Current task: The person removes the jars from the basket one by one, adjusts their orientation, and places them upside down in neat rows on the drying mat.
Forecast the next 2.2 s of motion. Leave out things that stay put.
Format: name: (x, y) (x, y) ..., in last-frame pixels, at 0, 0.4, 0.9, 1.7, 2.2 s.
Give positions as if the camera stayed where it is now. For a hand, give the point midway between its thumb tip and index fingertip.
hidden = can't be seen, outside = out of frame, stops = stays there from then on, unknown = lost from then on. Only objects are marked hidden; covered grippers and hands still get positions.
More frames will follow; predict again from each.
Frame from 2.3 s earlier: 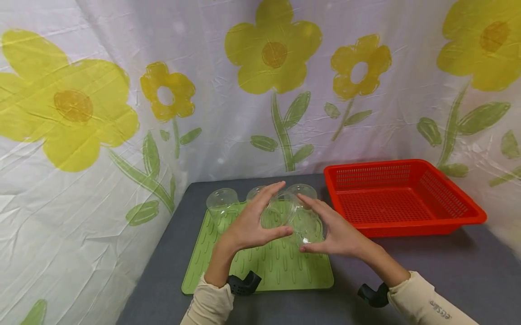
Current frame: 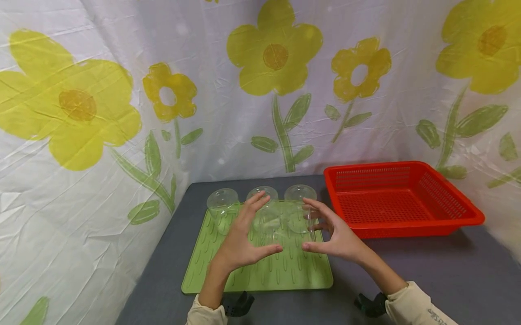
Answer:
clear plastic jar: (287, 224) (289, 230) (292, 228) (295, 225) (299, 237)
left hand: (272, 221) (287, 234) (286, 231) (283, 225) (271, 233)

